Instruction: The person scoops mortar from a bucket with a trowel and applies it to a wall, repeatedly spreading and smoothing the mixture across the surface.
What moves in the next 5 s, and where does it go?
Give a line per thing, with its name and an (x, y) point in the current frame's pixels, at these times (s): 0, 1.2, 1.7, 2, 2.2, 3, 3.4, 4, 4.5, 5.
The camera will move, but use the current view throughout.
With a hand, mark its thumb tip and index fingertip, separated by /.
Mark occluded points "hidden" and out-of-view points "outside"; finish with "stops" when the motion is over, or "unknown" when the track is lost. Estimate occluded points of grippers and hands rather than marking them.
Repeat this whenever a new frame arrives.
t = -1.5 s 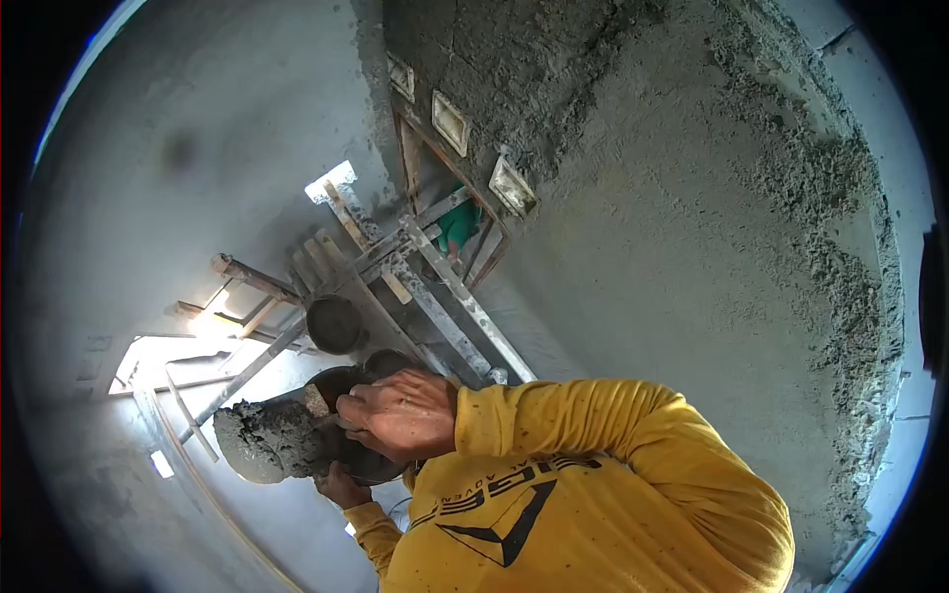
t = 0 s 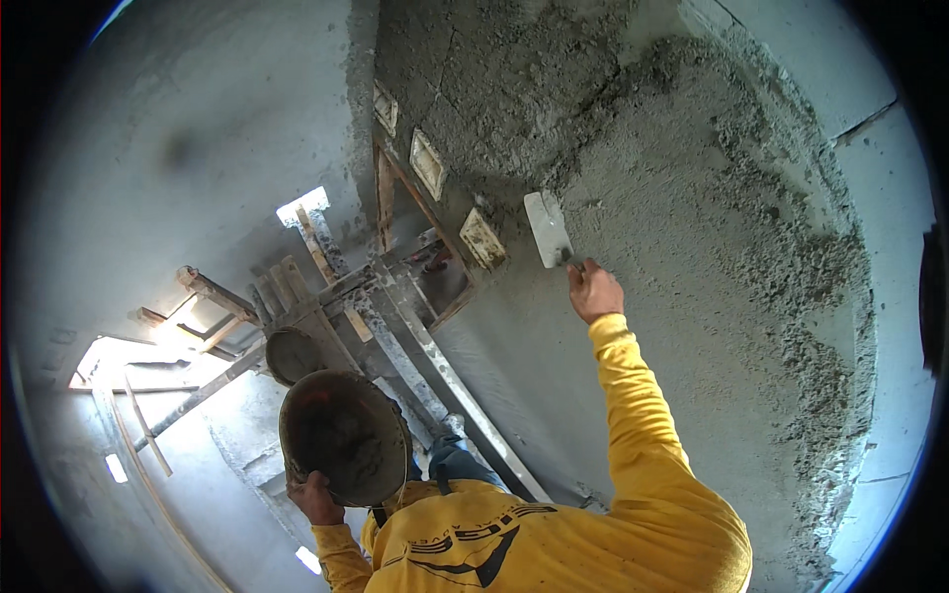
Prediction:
metal trowel with wooden handle: (550, 233) (403, 385) (374, 453) (374, 426) (385, 417) (621, 197) (542, 226) (610, 211) (551, 216) (483, 373)
mortar-stained orange plastic bucket: (346, 437) (352, 433) (354, 441) (357, 441) (355, 442) (323, 462) (334, 444) (345, 437) (332, 447) (386, 416)
left hand: (320, 475)/(308, 457) (332, 454)/(322, 430) (337, 466)/(330, 435) (333, 465)/(325, 438) (336, 465)/(323, 436) (298, 493)/(282, 475) (309, 477)/(298, 459) (323, 467)/(313, 450) (312, 480)/(298, 464) (361, 444)/(350, 418)
right hand: (571, 270)/(582, 271) (476, 409)/(469, 388) (414, 474)/(426, 468) (419, 459)/(431, 449) (435, 453)/(446, 442) (635, 257)/(629, 268) (578, 256)/(592, 253) (646, 253)/(662, 251) (557, 253)/(550, 265) (538, 392)/(538, 378)

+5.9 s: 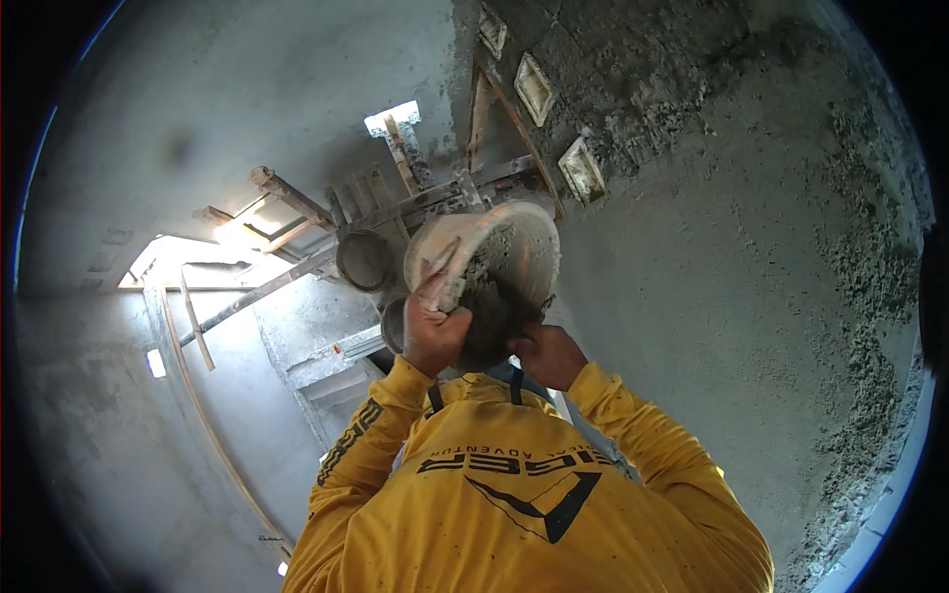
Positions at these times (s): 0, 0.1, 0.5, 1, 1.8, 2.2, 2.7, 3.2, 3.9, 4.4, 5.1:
metal trowel with wooden handle: (494, 310) (474, 300) (477, 262) (388, 217) (672, 150) (753, 118) (612, 71) (594, 278) (497, 278) (448, 312) (438, 223)
mortar-stained orange plastic bucket: (485, 282) (466, 278) (435, 282) (382, 319) (400, 323) (388, 336) (366, 337) (395, 316) (465, 292) (445, 296) (378, 322)
left hand: (466, 313)/(469, 269) (439, 307)/(440, 266) (402, 311)/(394, 275) (350, 344)/(338, 312) (361, 348)/(354, 332) (355, 360)/(346, 340) (333, 363)/(324, 342) (360, 335)/(356, 307) (436, 303)/(442, 259) (411, 313)/(410, 268) (345, 348)/(336, 324)
right hand: (515, 347)/(521, 342) (514, 342)/(523, 340) (517, 312)/(532, 313) (488, 248)/(490, 250) (702, 187)/(716, 188) (781, 175)/(792, 182) (714, 140)/(703, 162) (621, 336)/(631, 331) (532, 307)/(541, 307) (482, 352)/(493, 356) (496, 253)/(495, 263)

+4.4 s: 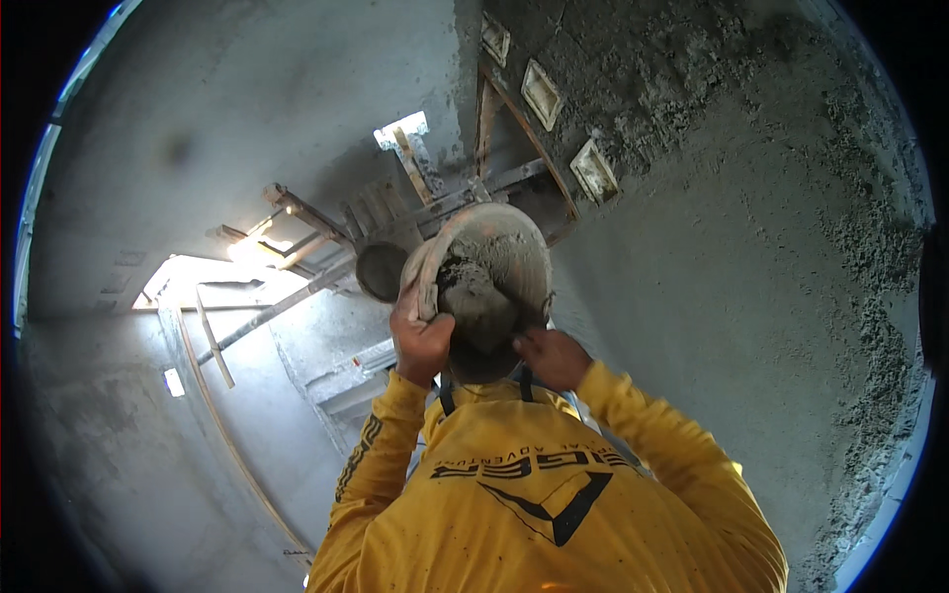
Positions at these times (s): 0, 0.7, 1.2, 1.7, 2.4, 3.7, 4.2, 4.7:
metal trowel with wooden handle: (480, 308) (465, 223) (626, 222) (633, 178) (619, 173) (595, 254) (522, 290) (535, 323)
mortar-stained orange plastic bucket: (480, 291) (409, 324) (406, 344) (453, 329) (441, 350) (464, 322) (520, 293) (544, 285)
left hand: (448, 310)/(445, 266) (377, 351)/(367, 328) (377, 377)/(370, 362) (419, 361)/(410, 348) (412, 382)/(406, 373) (434, 349)/(424, 328) (492, 305)/(488, 271) (532, 317)/(531, 270)
right hand: (516, 344)/(526, 348) (524, 248)/(522, 258) (634, 256)/(642, 263) (641, 214)/(650, 222) (635, 204)/(646, 207) (630, 291)/(632, 283) (572, 311)/(571, 301) (561, 342)/(558, 333)

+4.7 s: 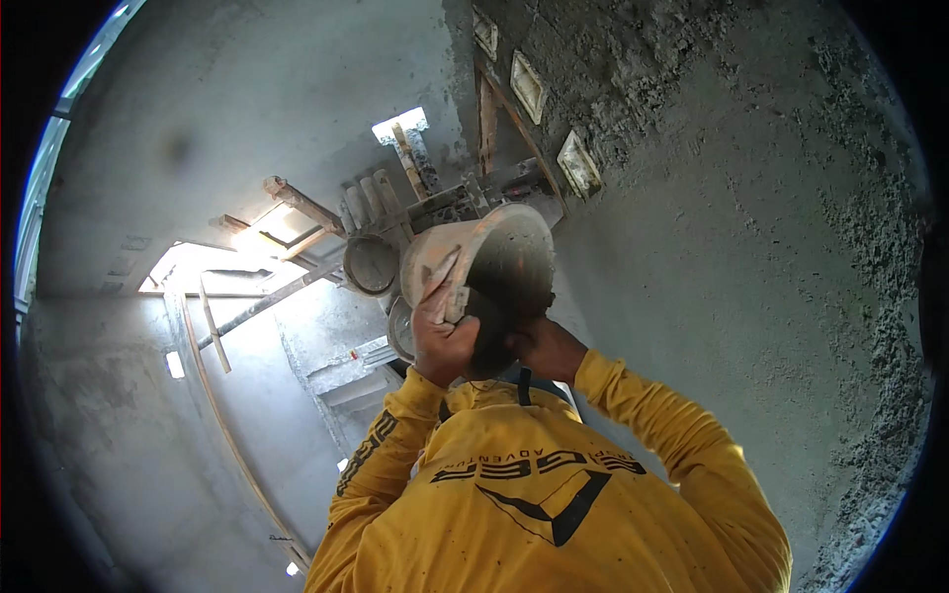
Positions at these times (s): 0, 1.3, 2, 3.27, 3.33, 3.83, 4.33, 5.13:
metal trowel with wooden handle: (486, 326) (412, 198) (552, 279) (484, 280) (494, 279) (488, 254) (567, 137) (468, 232)
mortar-stained orange plastic bucket: (480, 283) (366, 349) (413, 287) (480, 284) (481, 286) (432, 289) (339, 343) (459, 275)
left hand: (466, 318)/(466, 267) (340, 375)/(331, 356) (374, 314)/(373, 294) (437, 316)/(430, 260) (438, 318)/(434, 264) (391, 310)/(383, 278) (317, 385)/(305, 365) (412, 279)/(415, 234)
right hand: (512, 348)/(513, 339) (455, 224)/(458, 226) (583, 343)/(588, 324) (519, 333)/(533, 335) (521, 333)/(534, 327) (522, 307)/(542, 293) (533, 162)/(534, 169) (525, 303)/(523, 276)

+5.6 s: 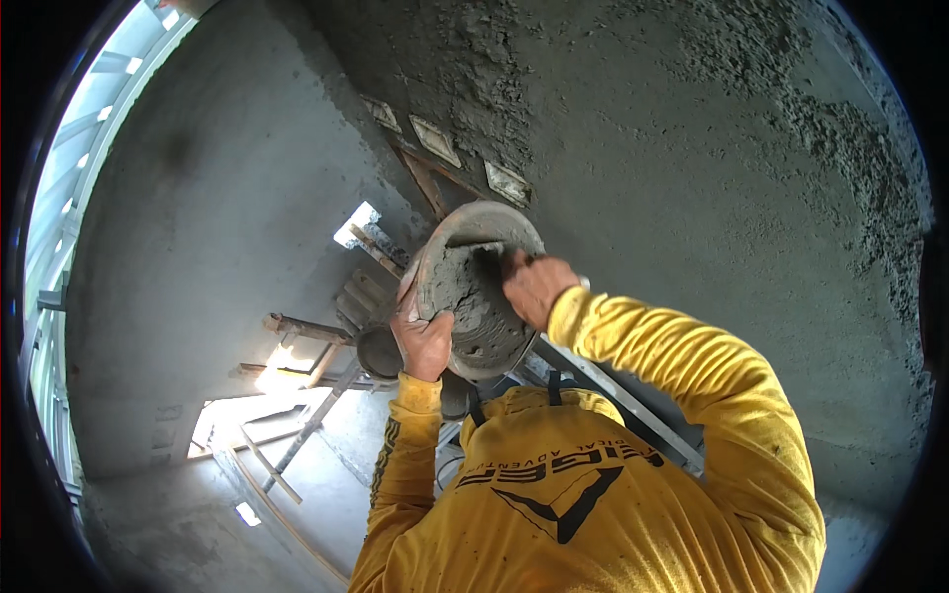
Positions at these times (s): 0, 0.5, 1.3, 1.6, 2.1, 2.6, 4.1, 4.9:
metal trowel with wooden handle: (474, 246) (497, 294) (465, 307) (463, 298) (374, 342) (290, 369) (520, 91) (400, 173)
mortar-stained orange plastic bucket: (476, 289) (504, 290) (452, 296) (429, 303) (373, 346) (370, 409) (367, 428) (370, 394)
left hand: (441, 311)/(427, 267) (470, 311)/(459, 260) (444, 342)/(428, 302) (410, 330)/(386, 300) (352, 388)/(336, 368) (346, 430)/(330, 421) (355, 462)/(349, 456) (353, 436)/(345, 426)
right hand: (521, 298)/(525, 288) (555, 319)/(557, 309) (498, 338)/(501, 330) (511, 331)/(522, 315) (425, 356)/(432, 336) (341, 363)/(349, 350) (555, 112)/(577, 108) (463, 157)/(468, 170)

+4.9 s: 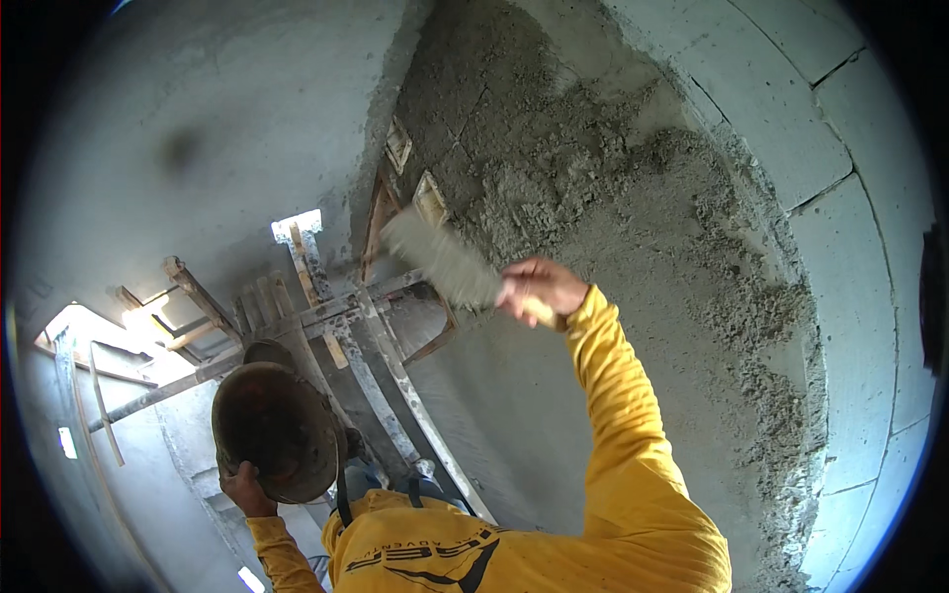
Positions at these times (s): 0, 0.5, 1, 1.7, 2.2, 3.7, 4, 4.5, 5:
metal trowel with wooden handle: (445, 261) (448, 330) (342, 364) (410, 349) (359, 376) (533, 383) (508, 399) (489, 395) (481, 420)
mortar-stained orange plastic bucket: (277, 433) (298, 414) (416, 388) (524, 415) (465, 428) (303, 447) (247, 467) (174, 492) (174, 492)
left hand: (248, 470)/(240, 454) (268, 420)/(255, 389) (307, 374)/(303, 326) (369, 377)/(377, 329) (351, 393)/(349, 340) (322, 421)/(316, 409) (269, 454)/(264, 446) (315, 513)/(321, 522) (273, 492)/(273, 490)
right hand: (512, 287)/(507, 297) (510, 389)/(498, 373) (392, 420)/(393, 412) (450, 375)/(447, 328) (389, 423)/(376, 422) (552, 407)/(547, 419) (531, 420)/(528, 431) (511, 412)/(514, 423) (504, 436)/(508, 438)

